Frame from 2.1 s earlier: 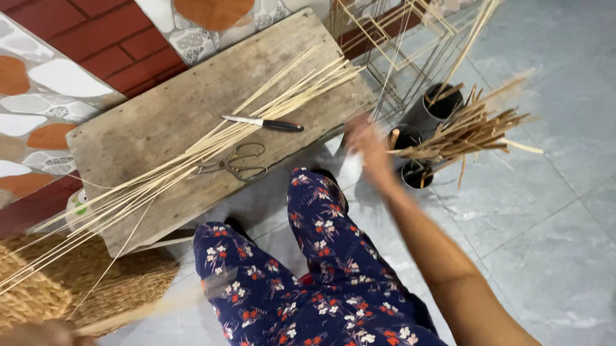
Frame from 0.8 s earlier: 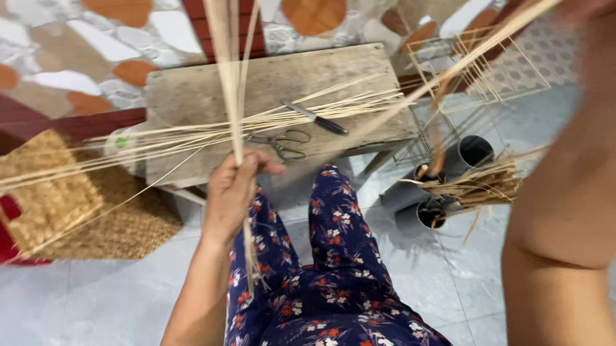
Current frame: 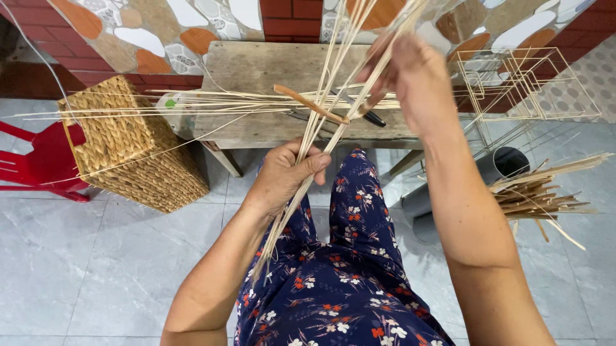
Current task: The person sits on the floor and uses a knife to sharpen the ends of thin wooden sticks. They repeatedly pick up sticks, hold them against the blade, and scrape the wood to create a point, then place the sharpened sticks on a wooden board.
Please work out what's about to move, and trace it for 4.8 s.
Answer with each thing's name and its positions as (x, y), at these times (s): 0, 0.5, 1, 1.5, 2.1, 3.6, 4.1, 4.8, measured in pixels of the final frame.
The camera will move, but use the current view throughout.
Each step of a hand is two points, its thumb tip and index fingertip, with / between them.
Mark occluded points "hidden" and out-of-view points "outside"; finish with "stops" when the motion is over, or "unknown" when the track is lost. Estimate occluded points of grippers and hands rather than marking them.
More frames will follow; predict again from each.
bundle of thin pale sticks: (327, 111) (327, 120) (202, 145) (197, 106) (248, 98) (331, 147) (342, 157) (369, 170)
short brown binding strip: (310, 104) (366, 82) (571, 83) (351, 124) (291, 166) (314, 158) (296, 189) (307, 195)
left hand: (327, 157)/(325, 159) (296, 194)/(294, 196) (186, 220)/(193, 221) (204, 112)/(225, 104) (260, 126)/(267, 116) (301, 195)/(298, 199) (312, 209)/(303, 186) (321, 215)/(323, 209)
right hand: (401, 40)/(379, 56) (386, 113)/(387, 107) (548, 83)/(532, 89) (339, 159)/(329, 149) (282, 183)/(276, 170) (331, 176)/(329, 174) (321, 189)/(312, 189) (319, 210)/(319, 205)

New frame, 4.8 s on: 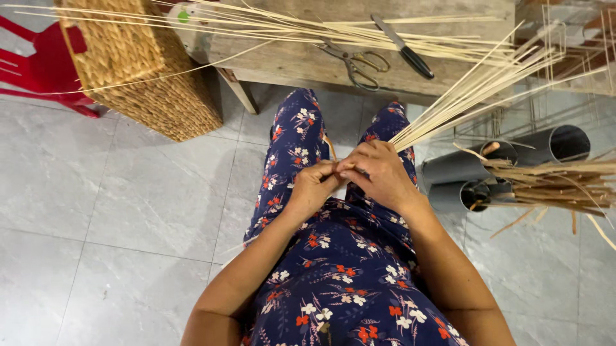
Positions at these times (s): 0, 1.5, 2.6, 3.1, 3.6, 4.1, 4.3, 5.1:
bundle of thin pale sticks: (409, 136) (407, 140) (413, 104) (481, 101) outside outside outside (606, 161)
short brown binding strip: (332, 154) (359, 168) (368, 149) (423, 133) hidden hidden hidden hidden
left hand: (343, 177)/(345, 171) (358, 166)/(357, 162) (356, 165)/(352, 159) (396, 162)/(398, 163) (453, 156)/(455, 155) (359, 161)/(362, 163) (358, 166)/(362, 167) (363, 174)/(366, 170)
right hand: (344, 173)/(344, 167) (366, 155)/(358, 150) (391, 122)/(393, 119) (447, 129)/(442, 118) outside/(614, 115) outside (605, 155)/(596, 164) (445, 88)/(447, 77)

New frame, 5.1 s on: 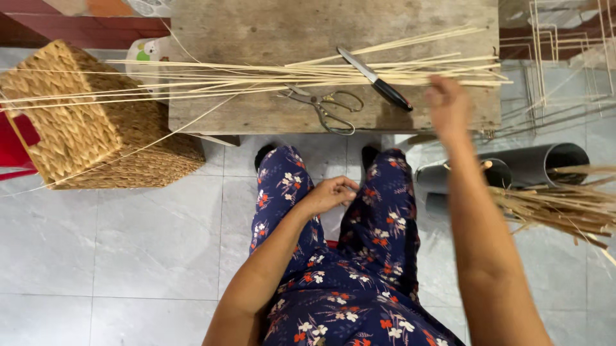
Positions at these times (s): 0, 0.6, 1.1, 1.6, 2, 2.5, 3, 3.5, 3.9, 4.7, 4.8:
black-handled knife: (374, 80) (391, 61) (430, 43) (434, 45) (431, 50) (434, 63) (396, 123) (409, 144) (405, 198) (367, 283) (367, 286)
thin pale wooden stick: (380, 46) (380, 46) (381, 44) (372, 40) (372, 33) (348, 23) (240, 33) (282, 190) (309, 185) (291, 226) (290, 226)
thin pale wooden stick: (385, 48) (385, 48) (385, 48) (377, 39) (373, 37) (371, 31) stops
left hand: (353, 195)/(356, 189) (337, 138)/(340, 133) (346, 55)/(341, 47) (343, 44)/(339, 37) (339, 36)/(335, 32) (326, 35)/(329, 28) (309, 74)/(306, 71) (347, 180)/(346, 147) (342, 185)/(347, 164) (344, 213)/(344, 207) (344, 214)/(344, 206)
right hand: (430, 94)/(432, 80) (390, 78)/(398, 68) (417, 67)/(427, 60) (421, 66)/(430, 60) (420, 67)/(429, 61) (420, 65)/(413, 62) (381, 122)/(376, 114) (382, 147)/(378, 143) (415, 191)/(380, 148) (391, 274)/(369, 191) (391, 279)/(369, 195)

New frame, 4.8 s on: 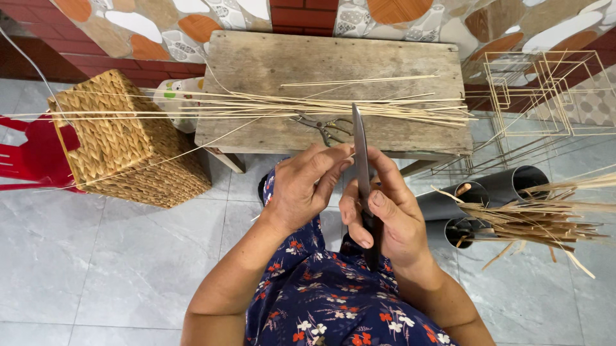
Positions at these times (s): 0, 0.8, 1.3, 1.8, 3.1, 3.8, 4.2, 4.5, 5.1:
black-handled knife: (364, 186) (362, 180) (356, 174) (362, 166) (345, 182) (341, 193) (350, 207) (345, 193) (338, 198)
thin pale wooden stick: (303, 185) (305, 178) (325, 149) (354, 120) (327, 85) (323, 91) (301, 89) (300, 66) (313, 63)
left hand: (345, 164)/(347, 148) (344, 156)/(346, 142) (336, 144)/(339, 137) (343, 141)/(346, 132) (333, 55)/(339, 58) (323, 102)/(328, 101) (302, 88)/(305, 90) (295, 72)/(291, 72) (311, 66)/(311, 66)
right hand: (379, 192)/(362, 146) (375, 182)/(361, 141) (369, 166)/(355, 130) (373, 154)/(357, 123) (340, 169)/(330, 153) (334, 177)/(326, 165) (344, 193)/(337, 184) (341, 178)/(334, 170) (330, 184)/(325, 177)

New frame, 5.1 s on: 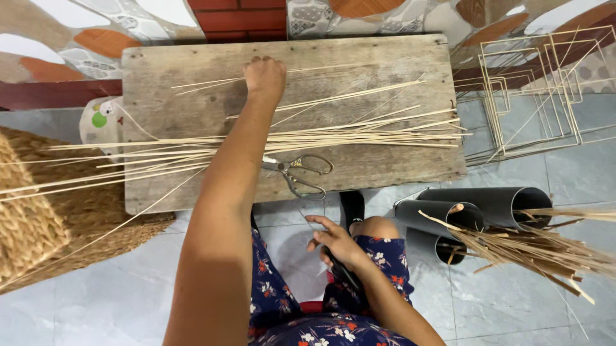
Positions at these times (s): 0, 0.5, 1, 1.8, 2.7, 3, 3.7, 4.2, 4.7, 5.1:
black-handled knife: (324, 248) (344, 189) (339, 171) (337, 178) (436, 251) (398, 297) (404, 344) outside outside outside
thin pale wooden stick: (274, 75) (303, 75) stops
thin pale wooden stick: (327, 99) (327, 99) (331, 101) (272, 133) (326, 293) (84, 326) outside outside outside outside
left hand: (274, 75)/(274, 72) (296, 104)/(292, 99) (285, 104)/(288, 101) (247, 145)/(248, 137) (244, 282)/(247, 273) (182, 287)/(186, 279) (220, 328)/(218, 324) outside outside outside
right hand: (314, 234)/(307, 219) (346, 175)/(336, 160) (341, 154)/(333, 140) (335, 158)/(323, 151) (417, 248)/(402, 236) (373, 297)/(351, 260) (368, 335)/(357, 322) outside outside outside

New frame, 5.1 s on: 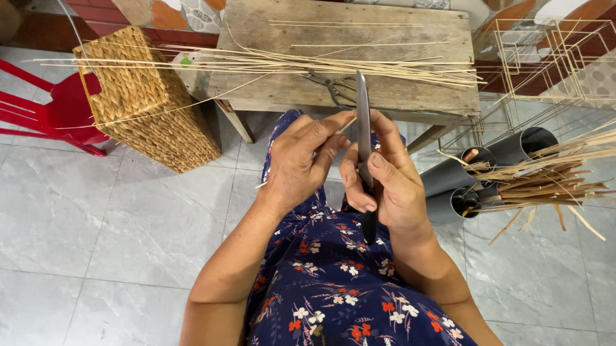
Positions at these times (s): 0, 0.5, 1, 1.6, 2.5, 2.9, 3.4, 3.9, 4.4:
black-handled knife: (366, 159) (367, 166) (365, 162) (361, 159) (366, 153) (361, 185) (357, 178) (362, 176) (363, 173)
thin pale wooden stick: (308, 153) (307, 158) (306, 158) (307, 154) (328, 125) (390, 114) (403, 106) (396, 101) (391, 99)
left hand: (344, 138)/(351, 115) (346, 142)/(352, 119) (338, 141)/(352, 113) (335, 133)/(343, 107) (327, 129)/(340, 118) (304, 136)/(308, 134) (328, 181)/(335, 189) (343, 182)/(357, 173) (337, 182)/(336, 192)
right hand: (378, 154)/(364, 110) (379, 159)/(362, 116) (379, 152)/(361, 120) (375, 146)/(364, 103) (376, 134)/(360, 98) (372, 193)/(370, 170) (358, 188)/(378, 157) (363, 189)/(354, 157) (363, 181)/(355, 158)

